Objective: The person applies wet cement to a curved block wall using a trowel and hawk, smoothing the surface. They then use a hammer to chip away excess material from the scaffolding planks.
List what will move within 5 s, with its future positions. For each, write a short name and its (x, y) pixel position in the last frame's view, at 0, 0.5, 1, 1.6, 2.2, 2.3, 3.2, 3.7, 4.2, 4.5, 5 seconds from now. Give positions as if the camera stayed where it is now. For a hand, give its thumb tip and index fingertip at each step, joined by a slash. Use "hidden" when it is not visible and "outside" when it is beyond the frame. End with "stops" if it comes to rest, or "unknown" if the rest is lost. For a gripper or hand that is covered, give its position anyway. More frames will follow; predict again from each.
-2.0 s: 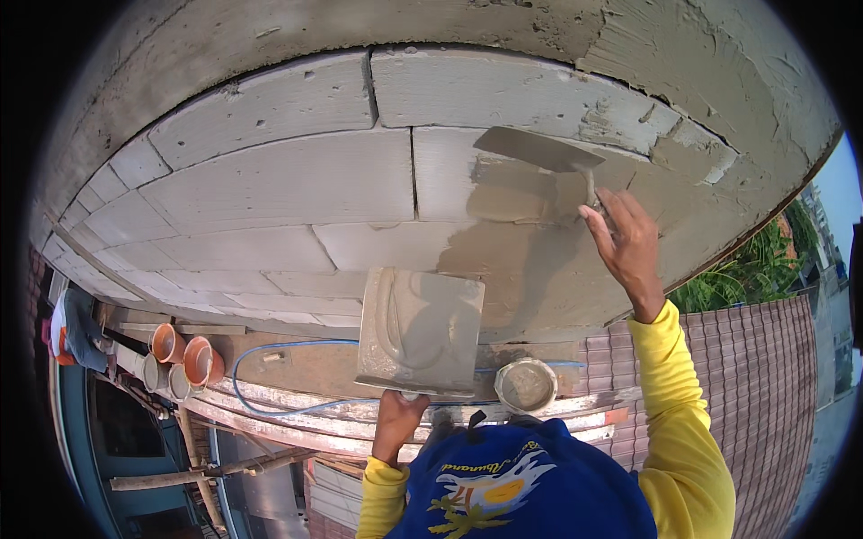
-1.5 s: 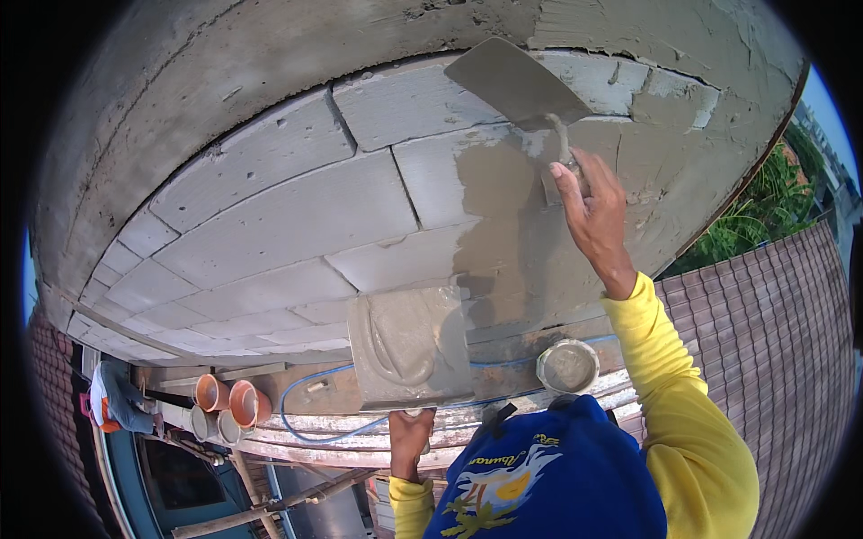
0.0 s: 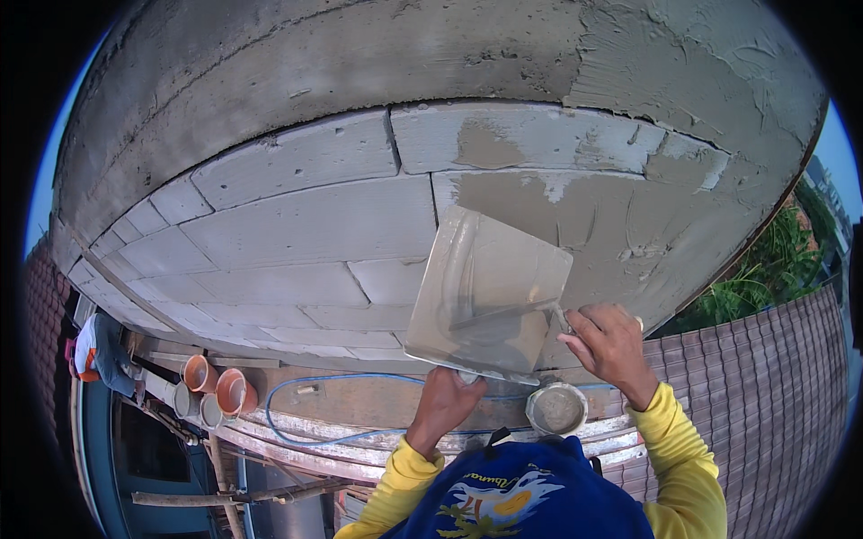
steel trowel with wooden handle: (519, 314) (610, 141) (561, 156) (588, 270) (576, 224) (595, 165) (682, 182) (550, 221) (638, 175) (591, 245) (713, 170)
square plastering hawk: (485, 296) (456, 329) (449, 337) (475, 319) (528, 303) (526, 299) (477, 328) (474, 338) (464, 340) (474, 338) (504, 330)
left hand: (480, 380)/(476, 362) (461, 398)/(460, 392) (456, 403)/(451, 420) (481, 388)/(478, 381) (536, 373)/(525, 352) (533, 375)/(524, 355) (491, 394)/(486, 392) (490, 403)/(487, 408) (481, 405)/(478, 406) (488, 404)/(484, 403) (516, 398)/(508, 393)
right hand: (563, 338)/(572, 315) (619, 205)/(629, 196) (562, 223)/(575, 211) (598, 315)/(599, 311) (609, 272)/(618, 251) (625, 225)/(634, 208) (695, 230)/(693, 226) (574, 266)/(576, 258) (639, 230)/(638, 224) (601, 289)/(608, 281) (699, 211)/(689, 209)

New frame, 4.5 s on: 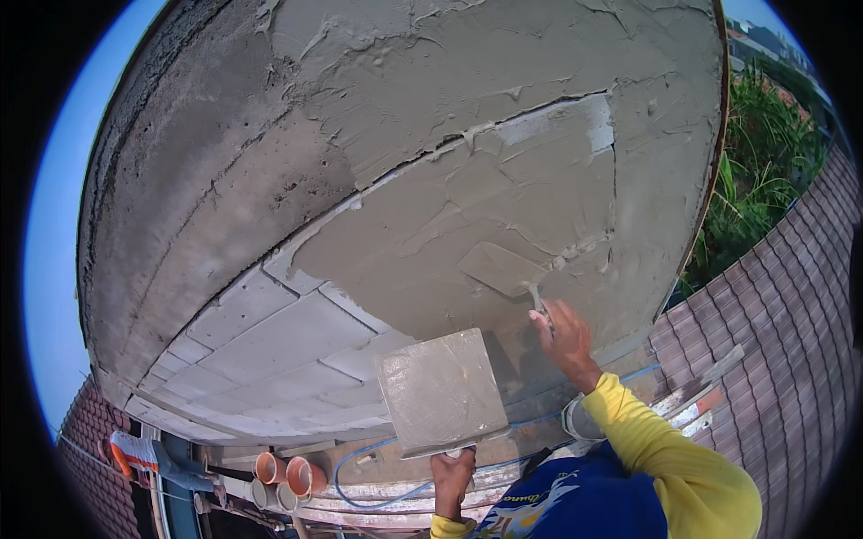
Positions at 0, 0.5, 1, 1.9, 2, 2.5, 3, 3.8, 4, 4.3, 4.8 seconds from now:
steel trowel with wooden handle: (510, 272) (604, 120) (597, 299) (592, 249) (615, 168) (599, 157) (585, 247) (561, 177) (469, 226) (462, 218) (585, 421)
square plastering hawk: (442, 392) (468, 377) (509, 353) (546, 316) (542, 320) (478, 365) (456, 374) (427, 378) (424, 379) (411, 397) (437, 428)
left hand: (472, 447)/(469, 446) (496, 437)/(490, 433) (524, 414)/(520, 407) (546, 386)/(533, 368) (543, 386)/(528, 368) (500, 421)/(494, 415) (484, 432)/(472, 424) (457, 433)/(450, 437) (449, 436)/(445, 442) (436, 436)/(437, 447) (448, 473)/(444, 470)
right hand: (535, 312)/(544, 299) (606, 179)/(601, 179) (632, 336)/(635, 323) (621, 281)/(634, 263) (632, 229)/(643, 214) (631, 202)/(638, 188) (598, 286)/(598, 285) (566, 231)/(551, 241) (504, 269)/(498, 275) (476, 270)/(482, 269) (591, 440)/(598, 442)

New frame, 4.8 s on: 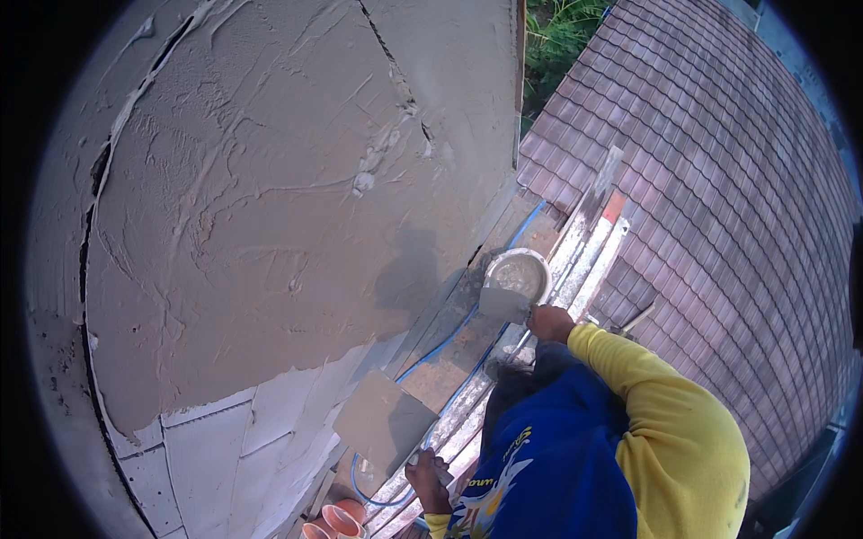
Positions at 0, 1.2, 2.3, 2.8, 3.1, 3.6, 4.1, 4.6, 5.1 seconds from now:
steel trowel with wooden handle: (508, 306) (525, 281) (294, 188) (103, 276) hidden (68, 353) (119, 270) (82, 399) hidden
square plastering hawk: (384, 422) (470, 360) (337, 414) (237, 454) (254, 439) (269, 427) (279, 435) (261, 437) (229, 444)
left hand: (431, 451)/(425, 451) (486, 390)/(480, 385) (419, 480)/(388, 463) (354, 511)/(341, 494) (355, 487)/(347, 470) (363, 471)/(360, 458) (370, 477)/(362, 462) (359, 479)/(355, 464) (334, 487)/(326, 464)
right hand: (528, 320)/(537, 315) (548, 284)/(553, 281) (373, 171)/(334, 163) (173, 242)/(130, 223) unknown

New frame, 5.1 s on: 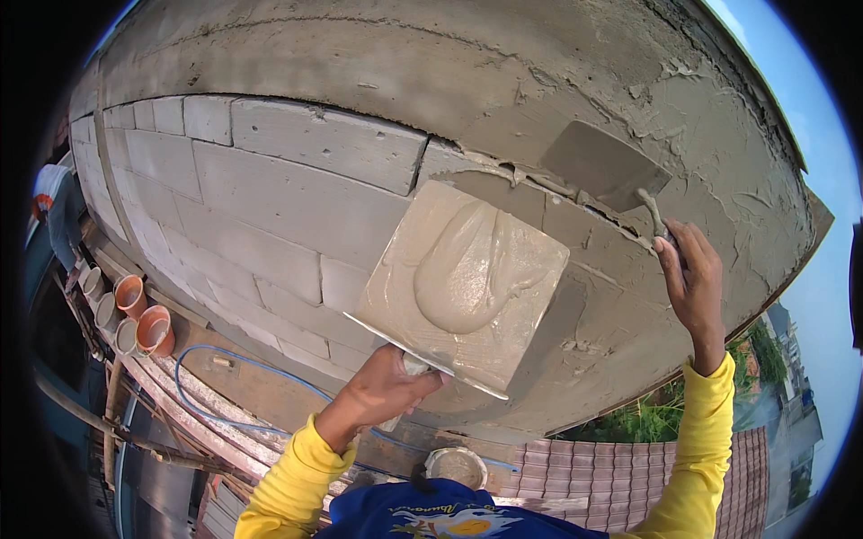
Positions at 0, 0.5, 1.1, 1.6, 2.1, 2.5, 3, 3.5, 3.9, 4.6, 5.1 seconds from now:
steel trowel with wooden handle: (614, 171) (592, 110) (584, 66) (684, 118) (612, 198) (693, 86) (720, 65) (665, 111) (580, 138) (631, 202) (745, 130)
square plastering hawk: (461, 286) (497, 228) (464, 269) (485, 251) (536, 244) (529, 237) (502, 267) (451, 273) (450, 257) (519, 250) (476, 273)
left hand: (446, 379)/(446, 368) (481, 336)/(478, 326) (448, 365)/(449, 361) (468, 350)/(467, 344) (524, 338)/(520, 307) (510, 335)/(503, 320) (475, 362)/(472, 356) (431, 361)/(429, 357) (436, 350)/(430, 346) (493, 363)/(491, 353) (452, 376)/(450, 370)
right hand: (654, 244)/(664, 224) (637, 181)/(653, 167) (623, 130)/(637, 120) (711, 172)/(711, 173) (653, 260)/(670, 239) (714, 143)/(718, 142) (724, 122)/(727, 125) (667, 155)/(641, 163) (603, 221)/(607, 209) (651, 255)/(669, 236) (722, 158)/(712, 173)

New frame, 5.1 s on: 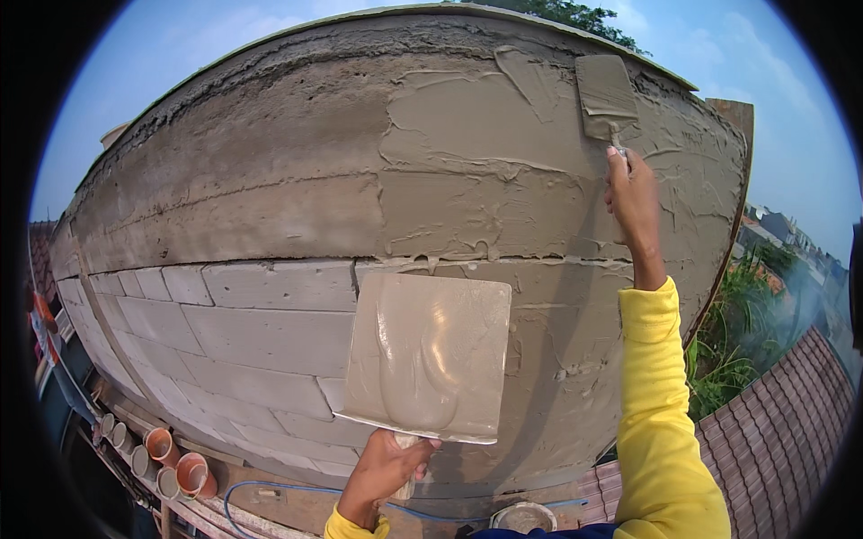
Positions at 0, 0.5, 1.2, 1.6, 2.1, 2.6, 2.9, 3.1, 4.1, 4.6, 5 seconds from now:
steel trowel with wooden handle: (608, 105) (641, 149) (496, 345) (471, 87) (445, 91) (542, 150) (535, 308) (484, 423) (495, 169) (533, 63) (443, 41)
square plastering hawk: (426, 356) (424, 351) (430, 323) (416, 302) (380, 338) (371, 329) (376, 362) (380, 393) (437, 385) (439, 381) (457, 384)
left hand: (436, 442)/(436, 438) (431, 434)/(431, 429) (448, 405)/(441, 386) (438, 397)/(433, 387) (396, 421)/(395, 412) (386, 414)/(382, 402) (387, 435)/(384, 423) (386, 463)/(382, 450) (438, 457)/(438, 452) (442, 455)/(444, 448) (457, 455)/(460, 449)
right hand: (599, 147)/(601, 164) (651, 181)/(642, 194) (547, 357)/(547, 334) (505, 148)/(518, 147) (479, 133)/(496, 134) (560, 190)/(572, 200) (542, 379)/(544, 366) (520, 445)/(525, 450) (564, 222)/(552, 204) (605, 92)/(590, 62) (537, 56)/(514, 27)

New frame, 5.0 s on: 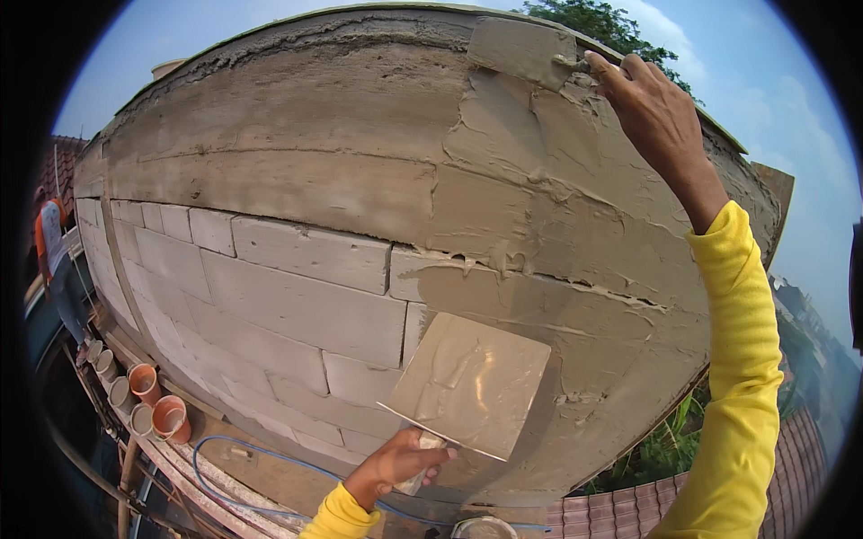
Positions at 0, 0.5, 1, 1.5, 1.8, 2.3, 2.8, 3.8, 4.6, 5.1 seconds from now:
steel trowel with wooden handle: (531, 54) (617, 133) (566, 414) (530, 416) (630, 263) (592, 104) (610, 118) (476, 466) (653, 148) (578, 116)
square plastering hawk: (468, 385) (481, 380) (474, 395) (488, 420) (485, 414) (454, 420) (439, 418) (435, 401) (449, 421) (443, 419)
left hand: (453, 454)/(455, 449) (463, 453)/(466, 445) (460, 466)/(460, 453) (467, 489)/(464, 464) (466, 484)/(461, 470) (437, 487)/(431, 488) (419, 485)/(412, 487) (411, 467)/(405, 443) (428, 484)/(419, 475) (417, 483)/(413, 477)
right hand: (615, 90)/(601, 58) (680, 187)/(677, 155) (610, 446)/(596, 444) (567, 454)/(551, 454) (633, 344)/(629, 316) (580, 164)/(603, 145) (606, 176)/(627, 157) (518, 480)/(509, 492) (645, 233)/(671, 204) (596, 189)/(611, 158)

